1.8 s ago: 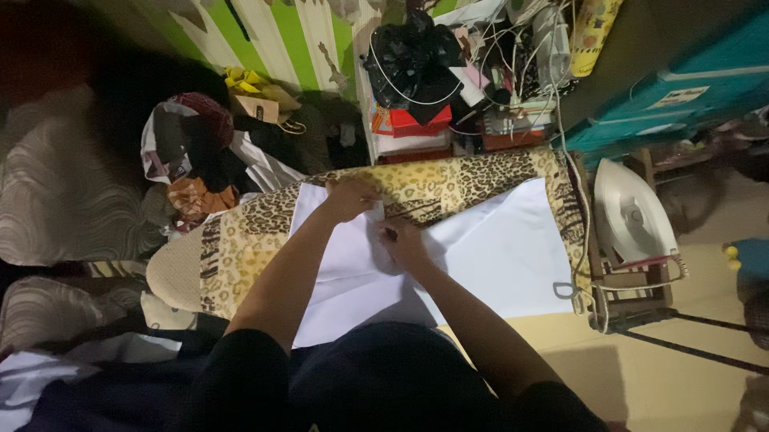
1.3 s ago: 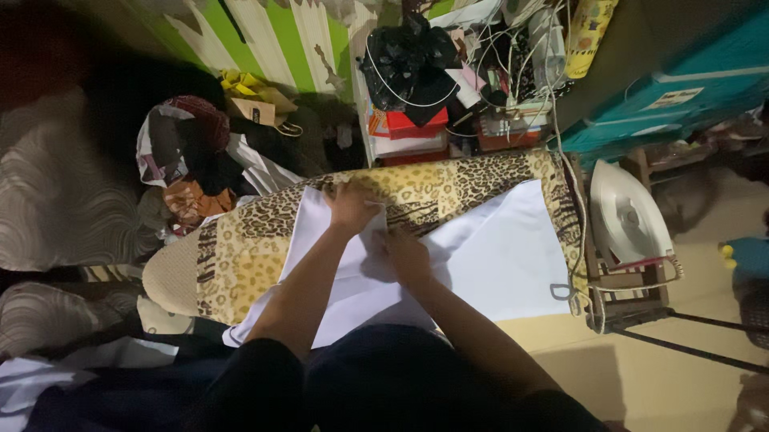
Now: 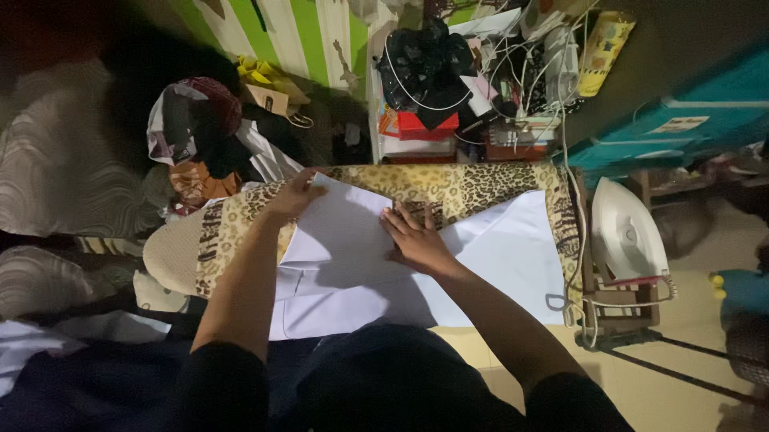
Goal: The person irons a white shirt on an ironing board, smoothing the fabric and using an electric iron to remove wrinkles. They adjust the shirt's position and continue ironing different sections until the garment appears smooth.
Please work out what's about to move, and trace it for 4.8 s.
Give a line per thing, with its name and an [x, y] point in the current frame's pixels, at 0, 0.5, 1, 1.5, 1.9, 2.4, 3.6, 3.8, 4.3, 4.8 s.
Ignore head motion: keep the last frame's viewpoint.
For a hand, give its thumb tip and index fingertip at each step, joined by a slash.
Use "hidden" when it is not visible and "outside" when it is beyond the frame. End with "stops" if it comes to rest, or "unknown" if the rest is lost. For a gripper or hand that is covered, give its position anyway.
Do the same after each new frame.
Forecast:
white electric iron: [626, 234] [626, 234] [626, 234] [626, 234] [628, 236] [644, 224] [375, 225] [363, 215] [351, 206] [346, 204]
left hand: [325, 188]/[322, 173] [320, 189]/[320, 166] [391, 232]/[388, 201] [401, 244]/[397, 209] [396, 247]/[393, 209] [397, 248]/[387, 204] [292, 232]/[287, 239] [291, 236]/[287, 238] stops
right hand: [384, 260]/[383, 218] [389, 260]/[385, 216] [406, 258]/[396, 223] [473, 228]/[494, 196] [638, 237]/[662, 244] [648, 220]/[668, 216] [368, 219]/[380, 197] [356, 207]/[367, 186] [341, 192]/[355, 174] [334, 189]/[348, 172]

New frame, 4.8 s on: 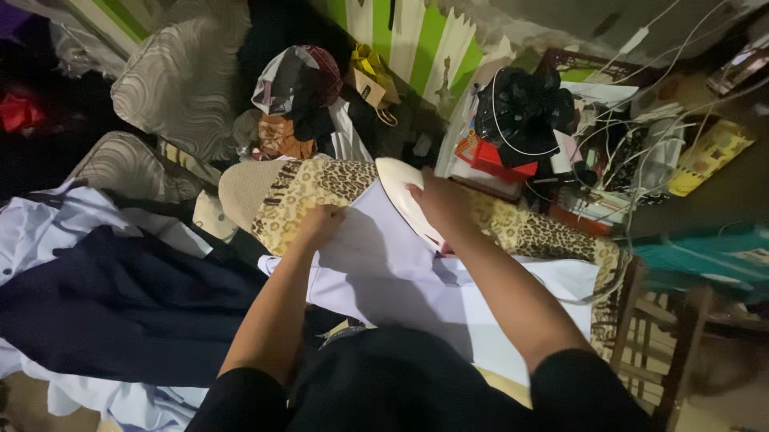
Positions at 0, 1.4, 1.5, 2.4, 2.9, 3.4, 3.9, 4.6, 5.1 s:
white electric iron: [413, 205] [423, 209] [430, 218] [406, 207] [400, 207] [402, 213] [405, 218] [399, 208] [402, 208]
left hand: [341, 216]/[341, 214] [339, 211]/[338, 210] [338, 213]/[338, 210] [340, 210]/[336, 212] [337, 213]/[338, 215] [341, 211]/[340, 210] [344, 210]/[340, 214] [430, 295]/[432, 276] [457, 276]/[460, 257]
right hand: [407, 187]/[425, 177] [416, 193]/[432, 176] [426, 205]/[441, 185] [398, 198]/[415, 178] [394, 199]/[411, 183] [395, 202]/[411, 184] [396, 207]/[415, 195] [392, 197]/[411, 183] [396, 198]/[414, 184]

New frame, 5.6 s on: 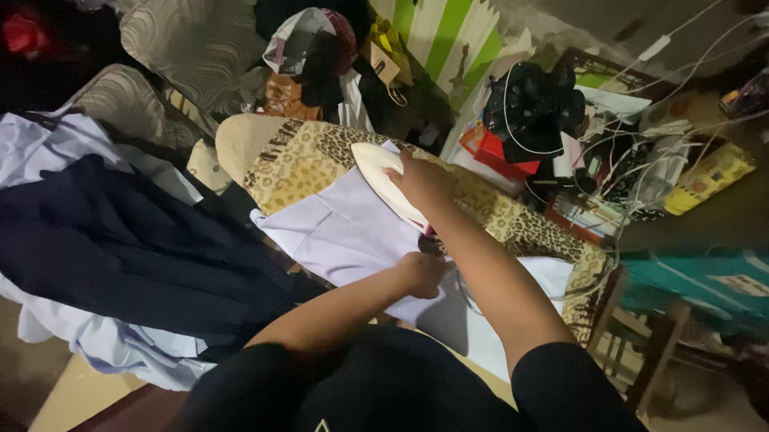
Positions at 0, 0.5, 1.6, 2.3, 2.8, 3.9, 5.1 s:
white shirt: [405, 254] [409, 271] [419, 272] [416, 272] [415, 270] stops
white electric iron: [390, 185] [408, 202] [385, 202] [383, 209] [378, 212] [370, 209] [409, 186]
left hand: [434, 288]/[443, 278] [316, 201]/[310, 194] [319, 201]/[311, 197] [309, 207]/[307, 198] [305, 207]/[297, 204] stops
right hand: [384, 171]/[405, 159] [403, 193]/[419, 177] [377, 193]/[396, 178] [376, 205]/[393, 188] [375, 211]/[394, 195] [362, 205]/[380, 190] [407, 168]/[426, 156]

